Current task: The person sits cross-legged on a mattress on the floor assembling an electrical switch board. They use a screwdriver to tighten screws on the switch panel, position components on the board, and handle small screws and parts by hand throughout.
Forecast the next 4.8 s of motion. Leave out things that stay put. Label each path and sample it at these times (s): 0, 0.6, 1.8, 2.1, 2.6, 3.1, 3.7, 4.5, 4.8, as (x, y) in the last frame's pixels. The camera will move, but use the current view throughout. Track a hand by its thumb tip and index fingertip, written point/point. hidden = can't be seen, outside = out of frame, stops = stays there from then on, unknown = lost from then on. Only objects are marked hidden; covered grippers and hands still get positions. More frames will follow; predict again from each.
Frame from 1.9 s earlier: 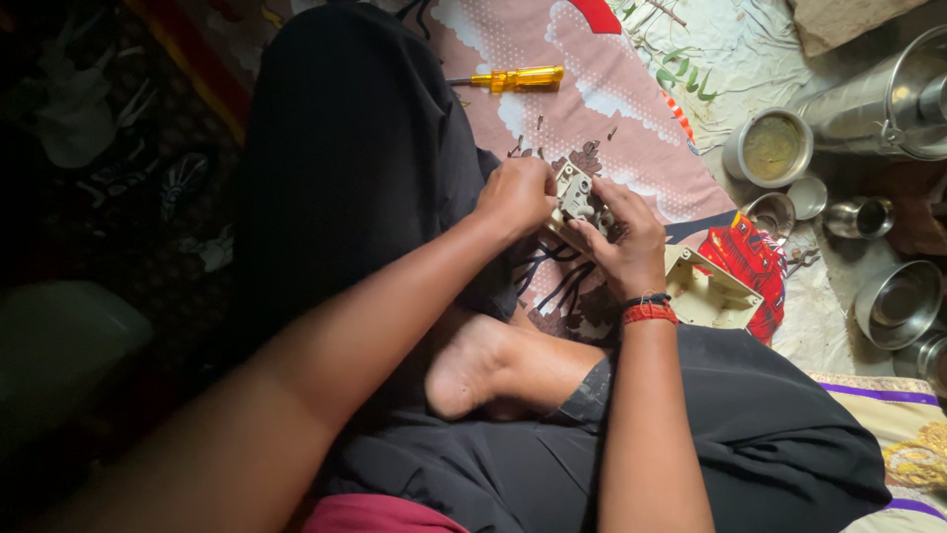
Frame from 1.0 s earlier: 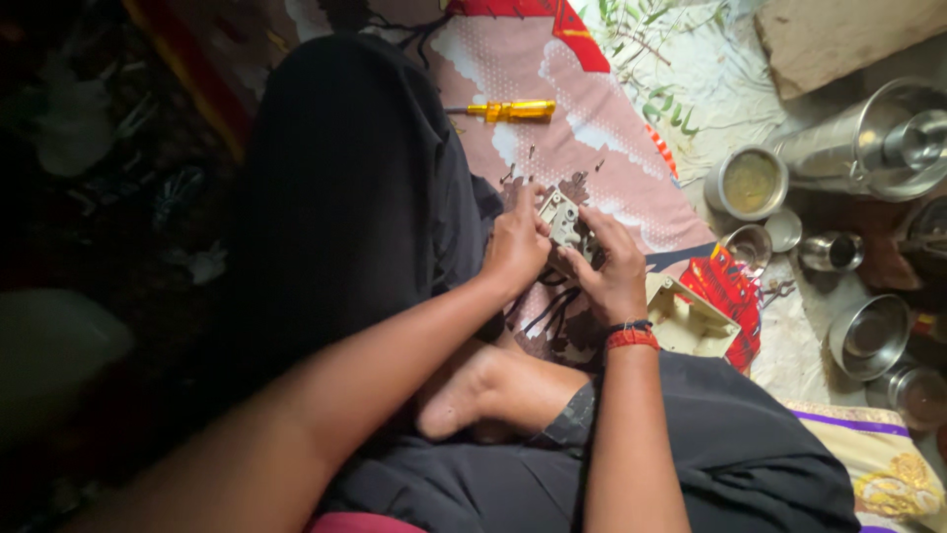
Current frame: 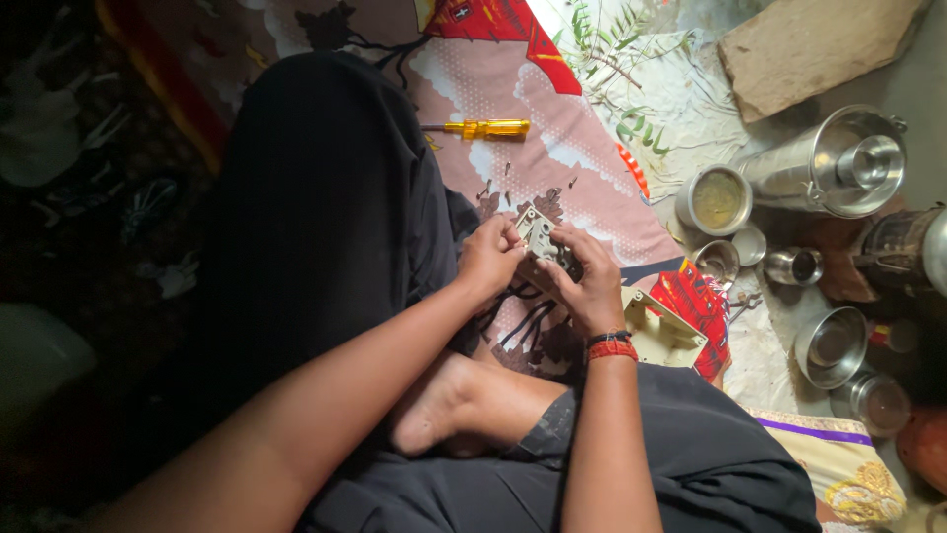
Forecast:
cream switch panel: (545, 244) (543, 243) (534, 247) (533, 247) (529, 239) stops
left hand: (525, 247)/(512, 239) (532, 268)/(523, 213) (522, 231)/(528, 222) (521, 232)/(525, 222) (495, 218)/(509, 212) (518, 262)/(507, 239) (525, 268)/(514, 231) (511, 259)/(505, 238) (513, 258)/(504, 245)
right hand: (544, 264)/(556, 234) (541, 265)/(559, 234) (550, 246)/(553, 227) (534, 257)/(537, 238) (537, 238)/(546, 237) (542, 233)/(550, 230) (545, 232)/(553, 229) (539, 236)/(544, 230) (537, 237)/(541, 232)

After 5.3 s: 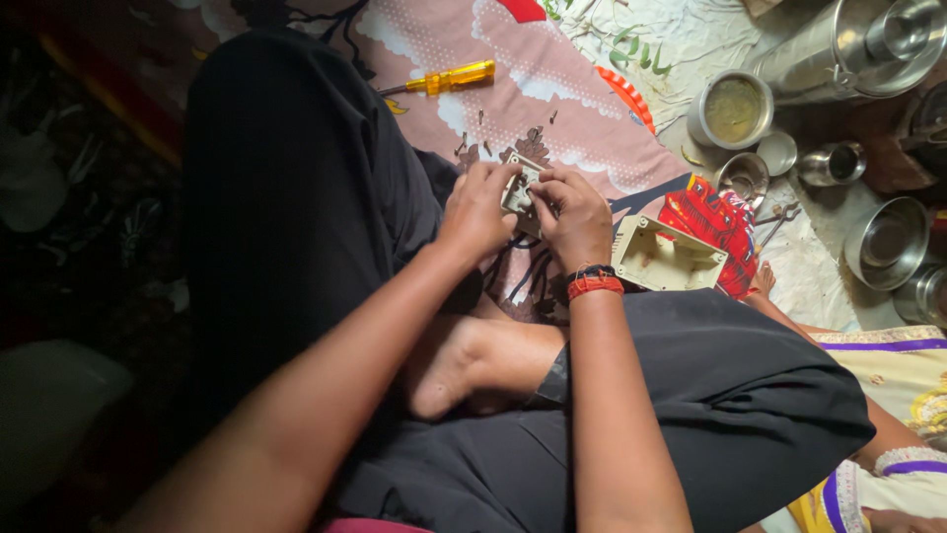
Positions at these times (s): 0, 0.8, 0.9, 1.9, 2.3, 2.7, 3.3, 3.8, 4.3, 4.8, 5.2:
cream switch panel: (527, 192) (527, 196) (530, 198) (536, 201) (533, 199) (542, 205) (536, 200) (542, 203) (545, 207) (541, 210) (538, 211)
left hand: (508, 218)/(515, 169) (523, 219)/(538, 173) (521, 215)/(538, 170) (520, 211)/(533, 175) (519, 180)/(527, 166) (526, 192)/(528, 183) (515, 169)/(527, 156) (524, 199)/(530, 174) (518, 215)/(534, 177) (515, 224)/(532, 178) (512, 222)/(533, 187)
right hand: (535, 194)/(537, 185) (533, 202)/(535, 189) (532, 211)/(541, 180) (533, 229)/(547, 180) (535, 227)/(550, 185) (535, 227)/(549, 184) (533, 230)/(548, 185) (542, 231)/(551, 177) (543, 235)/(552, 179) (539, 243)/(546, 184) (534, 246)/(544, 189)

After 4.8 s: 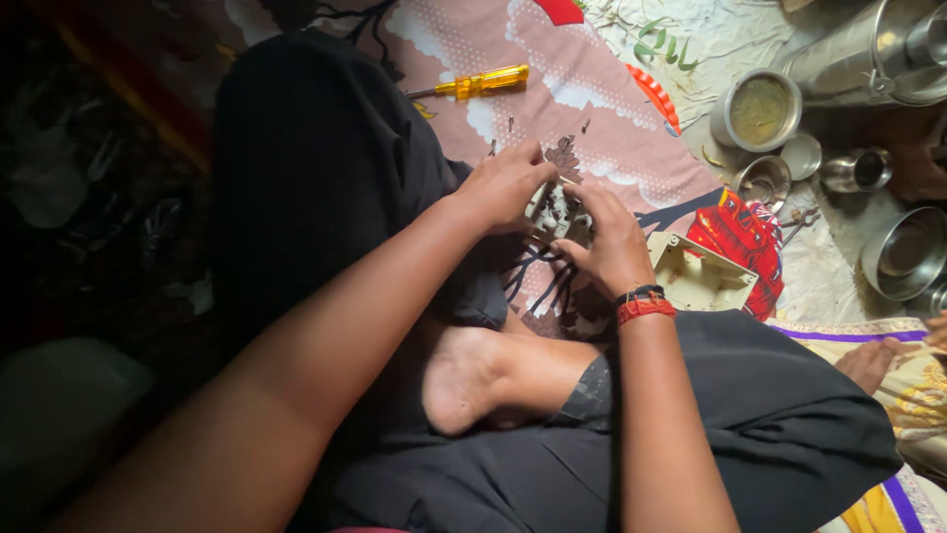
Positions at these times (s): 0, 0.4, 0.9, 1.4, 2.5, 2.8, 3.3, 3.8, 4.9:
left hand: (534, 225)/(553, 180) (531, 224)/(553, 188) (530, 213)/(550, 183) (520, 202)/(532, 189) (500, 100)/(515, 84) (507, 130)/(524, 107) (480, 92)/(494, 80) (505, 135)/(509, 133) (523, 195)/(519, 192)

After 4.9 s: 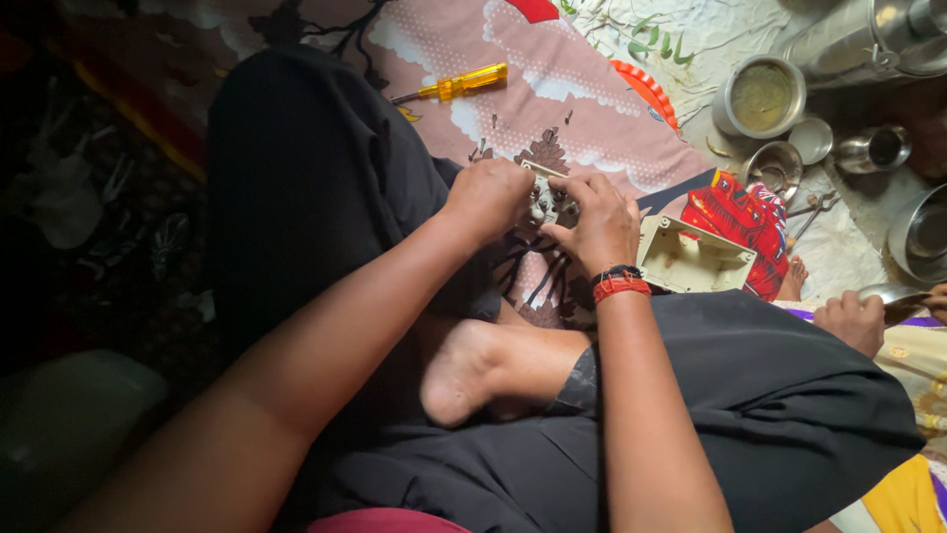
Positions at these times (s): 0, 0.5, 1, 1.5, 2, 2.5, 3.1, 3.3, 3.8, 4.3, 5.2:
left hand: (521, 195)/(517, 193) (535, 191)/(517, 190) (533, 189)/(516, 186) (529, 199)/(522, 191) (486, 126)/(496, 115) (477, 133)/(478, 125) (549, 164)/(554, 148) (550, 170)/(562, 151) (547, 215)/(555, 202) (545, 218)/(553, 204) (537, 211)/(547, 206)

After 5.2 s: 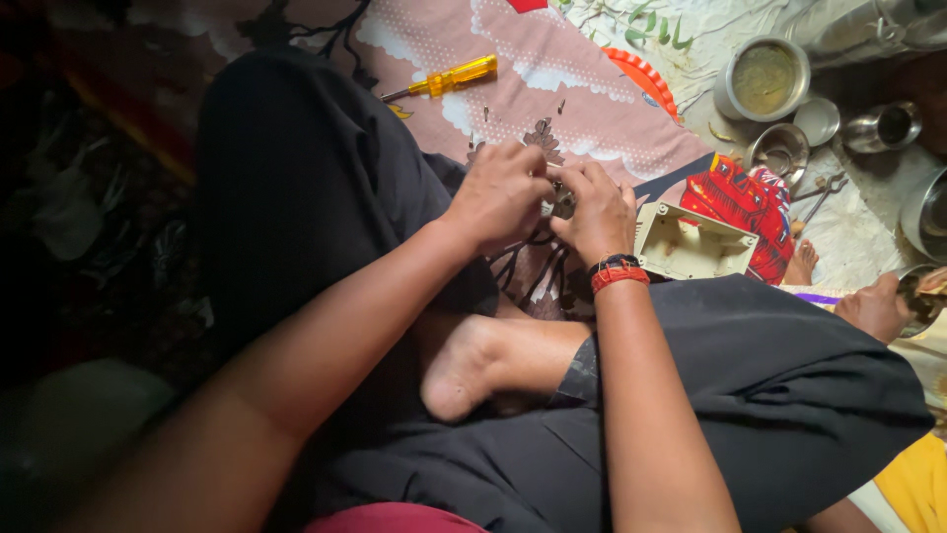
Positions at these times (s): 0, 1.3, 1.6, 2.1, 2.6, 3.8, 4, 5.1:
yellow-handled screwdriver: (450, 78) (497, 139) (504, 142) (505, 143) (513, 146) (519, 153) (520, 155) (536, 158)
left hand: (536, 204)/(546, 199) (503, 134)/(499, 120) (511, 141)/(510, 124) (520, 143)/(516, 128) (529, 151)/(525, 134) (534, 157)/(530, 140) (533, 159)/(531, 139) (549, 174)/(553, 130)
right hand: (553, 221)/(553, 177) (518, 245)/(539, 198) (516, 247)/(538, 193) (533, 232)/(549, 196) (531, 240)/(555, 202) (529, 241)/(552, 204) (530, 241)/(553, 205) (552, 220)/(568, 185)

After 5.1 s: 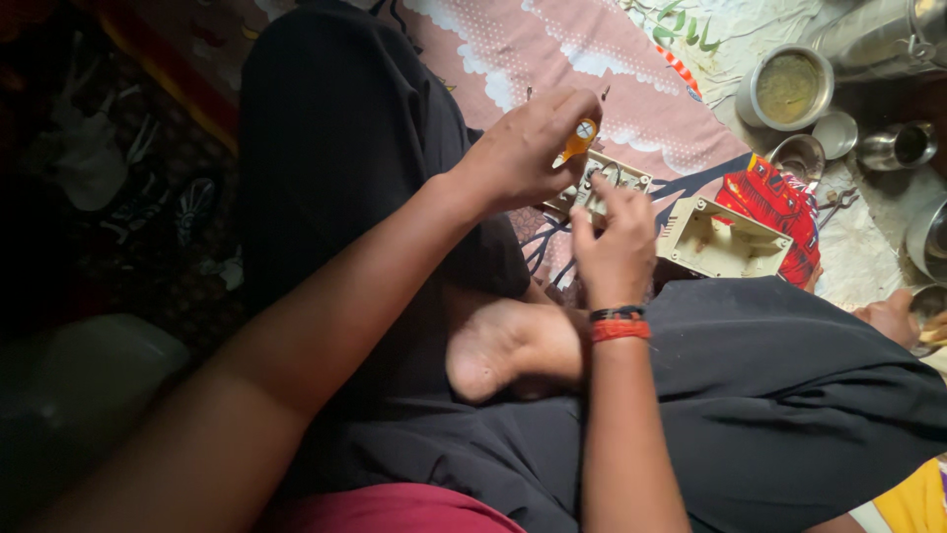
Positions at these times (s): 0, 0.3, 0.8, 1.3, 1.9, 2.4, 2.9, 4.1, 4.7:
yellow-handled screwdriver: (577, 144) (579, 148) (578, 146) (576, 141) (581, 144) (587, 143) (595, 160) (605, 150) (599, 158)
left hand: (581, 162)/(592, 117) (580, 166)/(595, 123) (580, 163)/(592, 123) (577, 159)/(589, 119) (585, 162)/(592, 124) (587, 162)/(603, 120) (598, 172)/(622, 108) (595, 173)/(606, 143) (596, 176)/(609, 148)
right hand: (576, 211)/(595, 177) (613, 161)/(627, 121) (614, 160)/(619, 125) (596, 199)/(598, 169) (600, 200)/(601, 169) (606, 181)/(618, 130) (598, 167)/(614, 141) (597, 163)/(610, 132) (592, 150)/(629, 133)

